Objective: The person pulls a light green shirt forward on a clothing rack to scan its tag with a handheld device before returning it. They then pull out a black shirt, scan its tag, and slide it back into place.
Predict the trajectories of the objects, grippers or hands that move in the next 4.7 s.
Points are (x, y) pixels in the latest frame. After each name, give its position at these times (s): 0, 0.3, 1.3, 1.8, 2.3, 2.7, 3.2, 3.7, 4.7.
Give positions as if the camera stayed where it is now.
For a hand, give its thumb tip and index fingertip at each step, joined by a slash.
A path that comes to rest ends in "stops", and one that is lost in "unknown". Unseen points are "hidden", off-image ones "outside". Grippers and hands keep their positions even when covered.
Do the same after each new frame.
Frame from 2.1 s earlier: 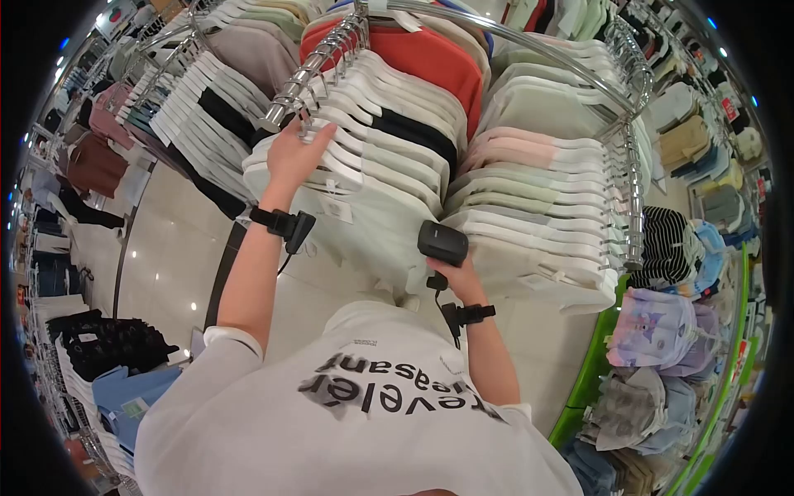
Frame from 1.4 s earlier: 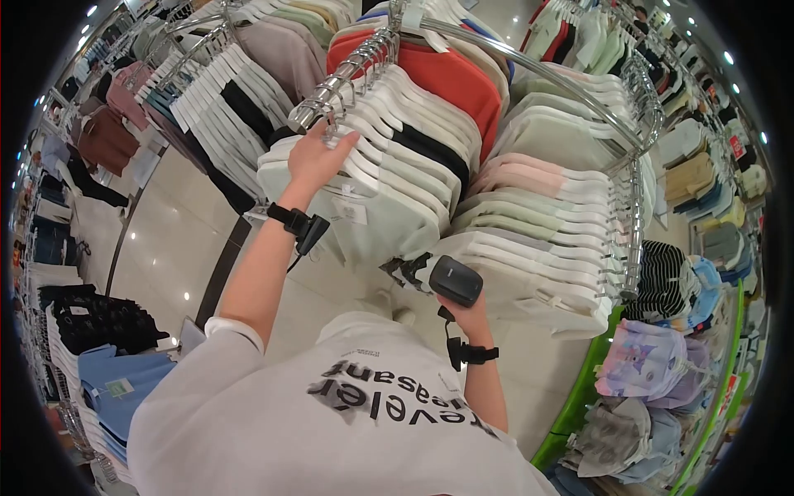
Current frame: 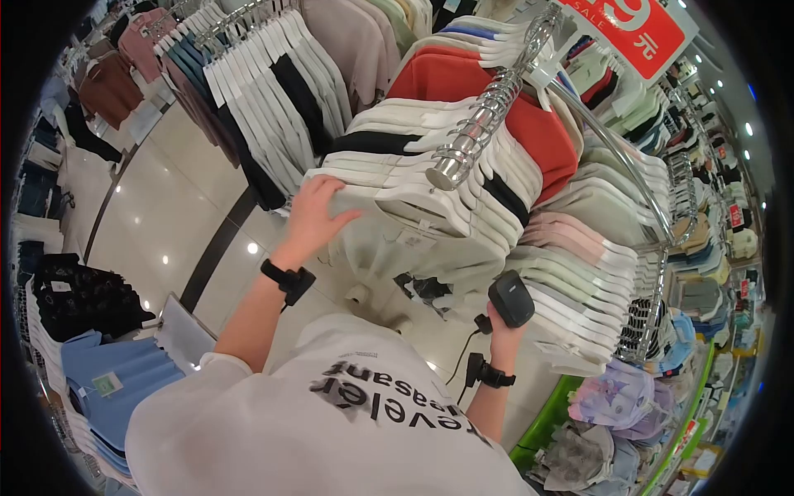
black handheld barcode scanner: (510, 300) (512, 279) (448, 293) (476, 293) (450, 300) (424, 297) (452, 302) (458, 307) (462, 302)
light green shirt on white hanger: (403, 248) (404, 247) (391, 248) (386, 251) (383, 254) (381, 252) (380, 250) (382, 253) (392, 257)
left hand: (355, 213)/(342, 187) (337, 213)/(331, 193) (342, 234)/(340, 224) (332, 216)/(328, 211) (335, 214)/(330, 216) (333, 216)/(329, 219) (321, 203)/(318, 210) (317, 199)/(315, 210) (316, 241)/(320, 229)
right hand: (489, 303)/(506, 290) (490, 283)/(506, 269) (426, 301)/(441, 285) (459, 296)/(468, 283) (428, 306)/(442, 294) (407, 306)/(417, 294) (436, 309)/(445, 298) (441, 315)/(450, 304) (444, 308)/(454, 302)

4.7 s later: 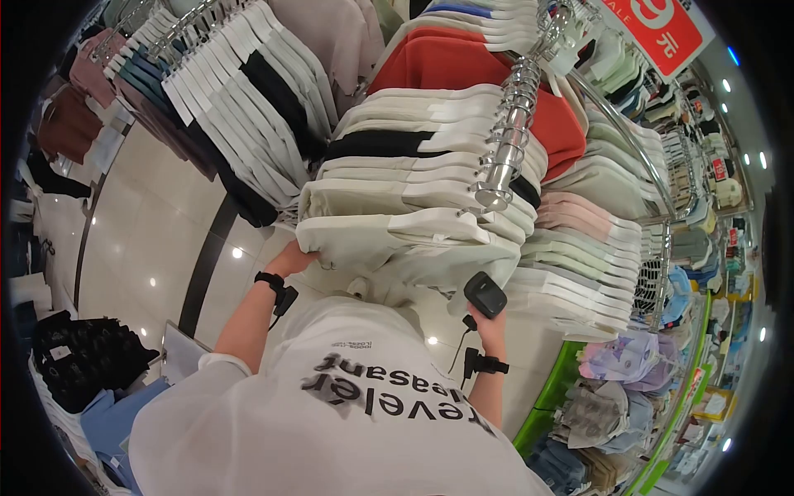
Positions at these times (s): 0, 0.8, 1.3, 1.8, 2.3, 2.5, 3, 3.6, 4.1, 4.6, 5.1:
black handheld barcode scanner: (484, 295) (444, 245) (428, 232) (431, 237) (440, 236) (439, 236) (444, 233) (434, 218) stops
light green shirt on white hanger: (403, 257) (391, 248) (381, 252) (386, 251) (389, 256) (390, 256) (391, 251) stops
light green shirt on white hanger: (391, 198) (391, 198) (391, 198) (375, 198) (377, 196) (379, 197) (378, 217) (373, 228) (370, 227) (372, 232) (370, 223)
left hand: (320, 253)/(321, 239) (324, 278)/(325, 269) (296, 276)/(301, 263) (325, 195)/(318, 178) (329, 162)/(326, 153) (323, 176)/(320, 167) (315, 230)/(310, 227) (303, 237)/(318, 226) (339, 174)/(327, 165) (342, 156)/(333, 148) (325, 187)/(317, 181)
right hand: (468, 305)/(476, 296) (433, 262)/(471, 210) (429, 248)/(471, 187) (435, 251)/(473, 188) (426, 255)/(442, 220) (425, 255)/(443, 216) (432, 251)/(474, 192) (421, 239)/(428, 212) (420, 244)/(441, 205) (425, 242)/(436, 211) (427, 238)/(479, 176)

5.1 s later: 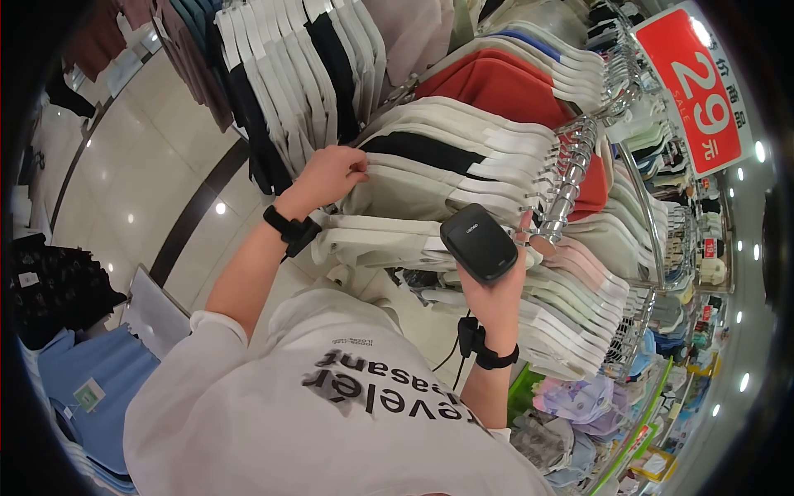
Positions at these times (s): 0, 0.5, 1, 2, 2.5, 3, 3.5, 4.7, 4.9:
black handheld barcode scanner: (479, 243) (474, 240) (469, 232) (506, 315) (524, 339) (532, 336) (548, 326) (519, 327) (530, 322)
light green shirt on white hanger: (397, 250) (394, 239) (396, 234) (427, 251) (427, 251) (431, 250) (426, 250) (406, 258) (400, 261)
light green shirt on white hanger: (397, 224) (398, 213) (402, 201) (502, 247) (502, 247) (502, 247) (491, 260) (485, 274) (492, 274)
left hand: (365, 177)/(359, 169) (350, 189)/(350, 182) (347, 171)/(349, 163) (421, 214)/(425, 176) (516, 263)/(522, 210) (527, 243)/(516, 198) (519, 250)/(526, 211) (496, 248)/(515, 188) (494, 256)/(511, 190)
right hand: (463, 258)/(528, 216) (456, 259)/(483, 219) (457, 257)/(488, 212) (489, 322)/(506, 308) (508, 339)/(514, 334) (518, 335)/(521, 332) (535, 325)/(539, 318) (505, 335)/(509, 324) (519, 329)/(523, 316)

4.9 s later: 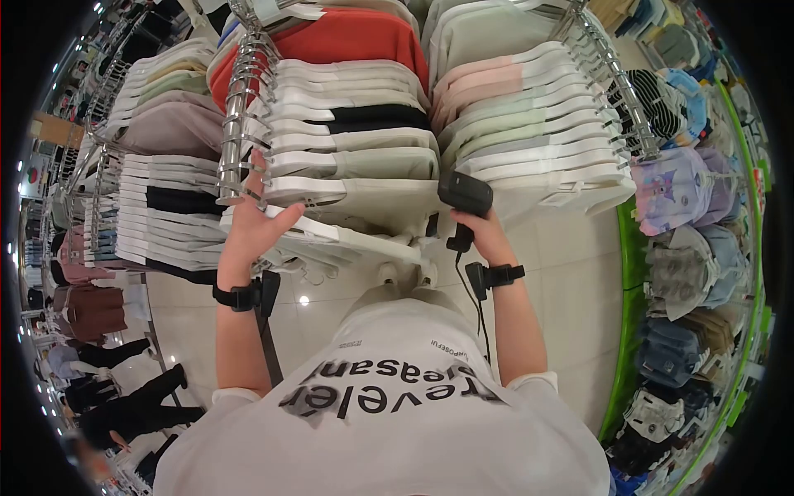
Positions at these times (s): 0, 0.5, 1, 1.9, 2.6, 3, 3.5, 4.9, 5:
black handheld barcode scanner: (465, 195) (461, 188) (457, 223) (471, 234) (412, 167) (343, 166) (336, 185) (564, 256) (586, 276)
light green shirt on white hanger: (329, 252) (326, 248) (324, 244) (327, 230) (323, 237) (320, 240) (316, 243) stops
light green shirt on white hanger: (360, 202) (359, 201) (352, 206) (344, 184) (343, 196) (331, 197) (386, 180) (430, 204) (459, 201)
right hand: (455, 213)/(453, 196) (452, 207)/(455, 188) (445, 242)/(449, 224) (456, 254)/(461, 237) (399, 198)/(402, 171) (348, 198)/(340, 172) (343, 218)/(331, 188) (534, 283)/(542, 248) (556, 298)/(564, 266)

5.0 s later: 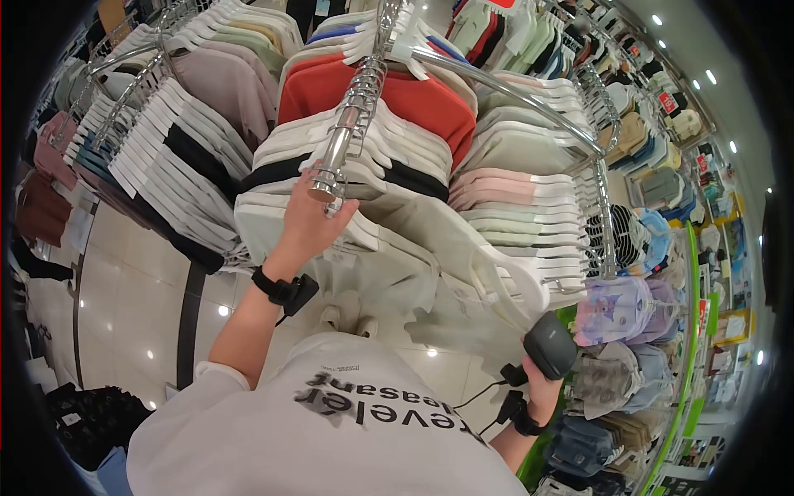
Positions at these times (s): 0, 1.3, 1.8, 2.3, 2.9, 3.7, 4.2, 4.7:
black handheld barcode scanner: (548, 347) (598, 358) (595, 276) (598, 278) (612, 297) (635, 329) (627, 295) (608, 278)
light green shirt on white hanger: (345, 262) (324, 252) stops
light green shirt on white hanger: (471, 273) (444, 285) (430, 253) (437, 252) (468, 244) (474, 238) (481, 238) (481, 247)
left hand: (354, 208)/(340, 180) (302, 181)/(290, 177) (330, 278)/(339, 246) (319, 271)/(329, 251) (340, 265)/(361, 241) (415, 270)/(408, 225) (405, 283)/(405, 270) (380, 287)/(387, 274)
right hand: (524, 359)/(534, 338) (560, 345)/(569, 333) (579, 298)/(574, 251) (585, 293)/(581, 262) (596, 308)/(598, 276) (615, 348)/(617, 299) (617, 306)/(612, 276) (597, 284)/(597, 260)

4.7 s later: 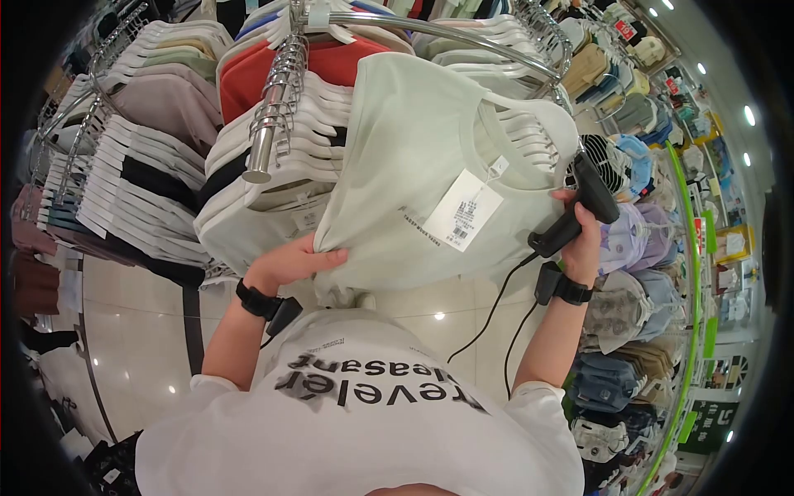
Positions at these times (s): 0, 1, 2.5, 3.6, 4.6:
black handheld barcode scanner: (587, 198) (594, 226) (469, 247) (436, 273) (429, 268)
light green shirt on white hanger: (440, 192) (414, 209) (369, 260) (385, 234) (383, 229)
left hand: (343, 256)/(351, 242) (309, 285)/(312, 274) (328, 254)/(292, 252) (324, 204)/(286, 213) (313, 207)/(276, 213)
right hand: (575, 206)/(571, 182) (584, 238)/(578, 213) (452, 280)/(454, 242) (416, 293)/(419, 284) (414, 287)/(418, 281)

